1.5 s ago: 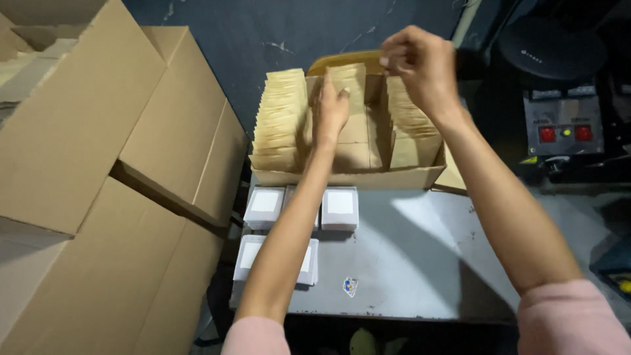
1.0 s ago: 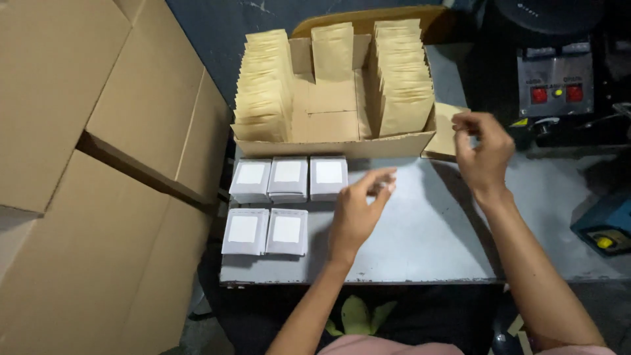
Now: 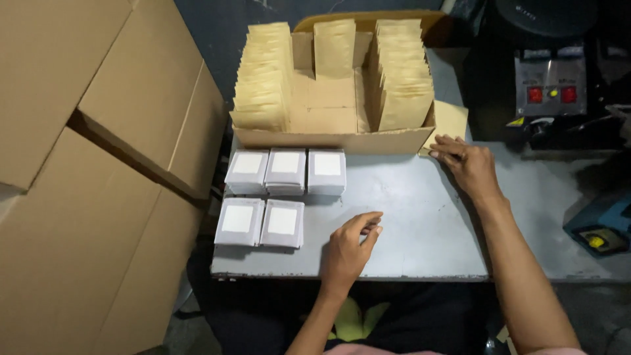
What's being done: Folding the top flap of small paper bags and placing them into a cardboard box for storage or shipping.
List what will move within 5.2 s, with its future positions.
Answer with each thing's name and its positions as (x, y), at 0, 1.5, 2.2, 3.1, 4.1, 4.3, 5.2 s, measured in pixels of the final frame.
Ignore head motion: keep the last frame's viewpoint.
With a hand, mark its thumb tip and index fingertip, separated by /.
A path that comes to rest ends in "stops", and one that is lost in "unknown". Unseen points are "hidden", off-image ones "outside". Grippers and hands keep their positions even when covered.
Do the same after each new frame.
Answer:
tan paper bag: (449, 124) (377, 214) (384, 225) (378, 200) (369, 202) (369, 203) (376, 208)
left hand: (378, 230)/(380, 215) (346, 213)/(350, 210) (359, 214)/(356, 205) (354, 213)/(351, 209) (347, 210)/(346, 211) (348, 209)/(346, 210) (341, 212)/(347, 216)
right hand: (432, 156)/(434, 141) (398, 216)/(399, 199) (398, 217)/(402, 208) (405, 213)/(407, 211) (396, 216)/(412, 209) (395, 218)/(408, 207) (406, 210)/(401, 218)

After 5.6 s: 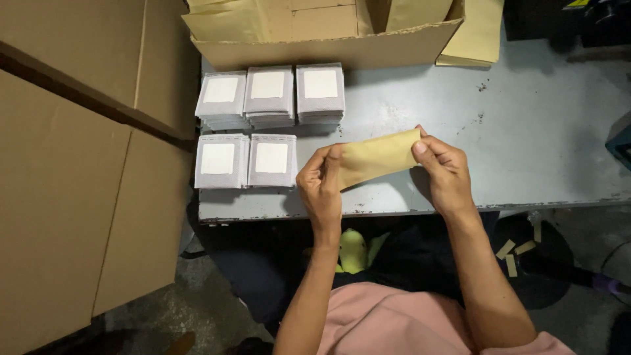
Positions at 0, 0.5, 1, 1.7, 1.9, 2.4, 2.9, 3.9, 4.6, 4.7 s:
tan paper bag: (379, 158) (401, 138) (407, 146) (356, 180) (339, 185) (173, 222) (163, 223) (283, 164) (301, 167) (301, 167)
white square sachet: (272, 159) (272, 159) (272, 159) (272, 159) (272, 159) (272, 159) (267, 159) (378, 159) hidden hidden
left hand: (334, 147)/(346, 148) (358, 151)/(353, 141) (358, 153)/(358, 147) (368, 204)/(310, 139) (352, 208)/(295, 142) (165, 238)/(128, 211) (148, 239)/(122, 214) (269, 164)/(246, 142) (290, 168)/(257, 148) (293, 168)/(254, 148)
right hand: (415, 139)/(405, 155) (446, 134)/(431, 141) (451, 140)/(431, 137) (382, 232)/(380, 195) (371, 238)/(364, 196) (267, 198)/(253, 177) (264, 189)/(244, 178) (358, 170)/(369, 167) (352, 171)/(366, 158) (352, 173)/(364, 163)

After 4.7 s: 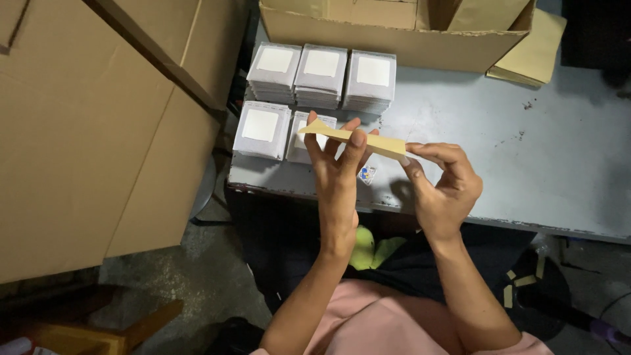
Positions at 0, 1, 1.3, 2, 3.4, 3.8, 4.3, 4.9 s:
tan paper bag: (357, 140) (429, 145) (428, 134) (428, 130) (425, 154) (421, 163) (427, 151) outside
left hand: (361, 133)/(312, 115) (415, 151)/(410, 139) (410, 154)/(399, 125) (405, 151)/(400, 135) (411, 156)/(403, 167) (410, 137)/(406, 149) (429, 119)/(425, 113) outside
right hand: (402, 157)/(418, 149) (430, 136)/(437, 121) (427, 152)/(440, 117) (456, 140)/(445, 125) (439, 145)/(433, 128) (453, 142)/(425, 144) (464, 129)/(457, 125) outside

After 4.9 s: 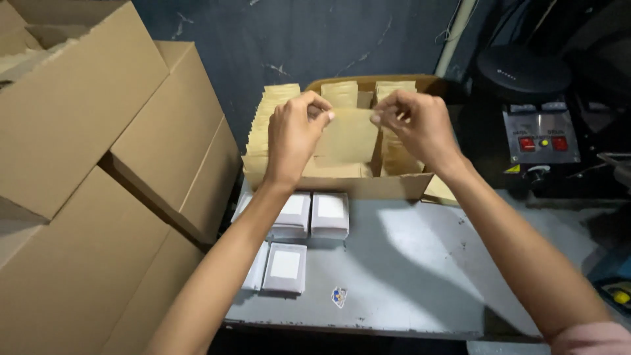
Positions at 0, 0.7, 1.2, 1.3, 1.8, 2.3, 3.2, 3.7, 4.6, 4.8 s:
tan paper bag: (347, 136) (335, 110) (335, 109) (335, 109) (333, 109) (335, 110) (331, 123) stops
tan paper bag: (440, 190) (440, 190) (440, 190) (440, 190) (440, 190) (440, 190) (440, 190) (444, 167) (447, 206) (395, 243)
left hand: (331, 116)/(331, 111) (315, 103)/(320, 95) (315, 107)/(322, 95) (314, 106)/(322, 93) (311, 112)/(314, 91) (315, 113)/(327, 103) (381, 162)/(382, 146) (397, 228)/(403, 215) (411, 244)/(391, 205) (382, 242)/(378, 249)
right hand: (376, 120)/(378, 111) (358, 93)/(355, 93) (363, 91)/(354, 92) (363, 94)/(353, 93) (358, 94)/(353, 87) (353, 93)/(352, 90) (425, 91)/(414, 105) (432, 198)/(435, 174) (474, 208)/(475, 195) (406, 250)/(414, 224)

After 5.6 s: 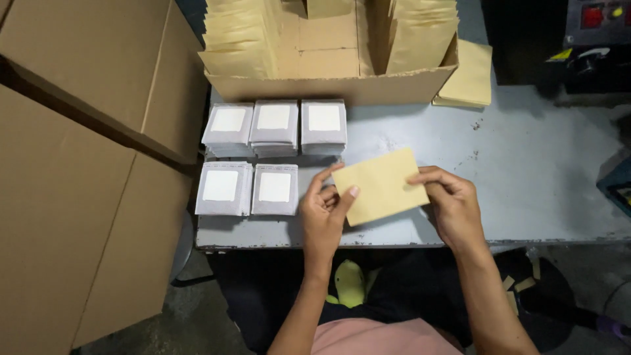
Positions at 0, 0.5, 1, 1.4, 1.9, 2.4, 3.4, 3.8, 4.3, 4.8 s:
tan paper bag: (381, 186) (382, 191) (382, 190) (424, 169) (399, 187) (376, 184) (380, 182) (379, 180) (384, 184) (382, 185)
left hand: (357, 191)/(341, 165) (358, 190)/(356, 186) (355, 188)/(351, 185) (393, 215)/(375, 182) (368, 211)/(365, 211) (347, 186)/(331, 168) (355, 186)/(337, 170) (353, 186)/(335, 172) (357, 191)/(348, 184) (344, 186)/(347, 188)
right hand: (419, 183)/(412, 183) (415, 174)/(412, 182) (398, 194)/(407, 171) (402, 200)/(411, 167) (415, 184)/(418, 179) (409, 182)/(413, 186) (406, 185)/(428, 177) (409, 183)/(418, 169) (411, 183)/(415, 179) (406, 184)/(401, 180)

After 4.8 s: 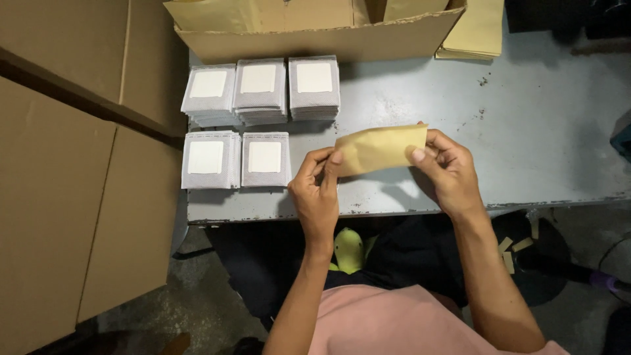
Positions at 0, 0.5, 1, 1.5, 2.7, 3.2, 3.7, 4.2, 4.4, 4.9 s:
tan paper bag: (381, 149) (393, 143) (398, 144) (417, 135) (178, 212) (142, 230) (199, 194) (287, 157) (293, 157) (310, 158)
white square sachet: (264, 157) (264, 157) (264, 157) (264, 157) (264, 157) (255, 155) (340, 142) (389, 158) stops
left hand: (338, 152)/(343, 154) (353, 154)/(356, 155) (357, 159)/(355, 150) (360, 178)/(323, 134) (191, 235)/(126, 192) (150, 242)/(94, 223) (208, 206)/(149, 175) (286, 162)/(240, 137) (300, 165)/(239, 138) (324, 161)/(259, 139)
right hand: (407, 147)/(401, 143) (433, 132)/(421, 145) (438, 132)/(423, 142) (462, 156)/(453, 133) (303, 195)/(294, 177) (255, 196)/(236, 178) (338, 160)/(344, 133) (374, 169)/(403, 166) (367, 167)/(390, 168) (368, 174)/(395, 151)

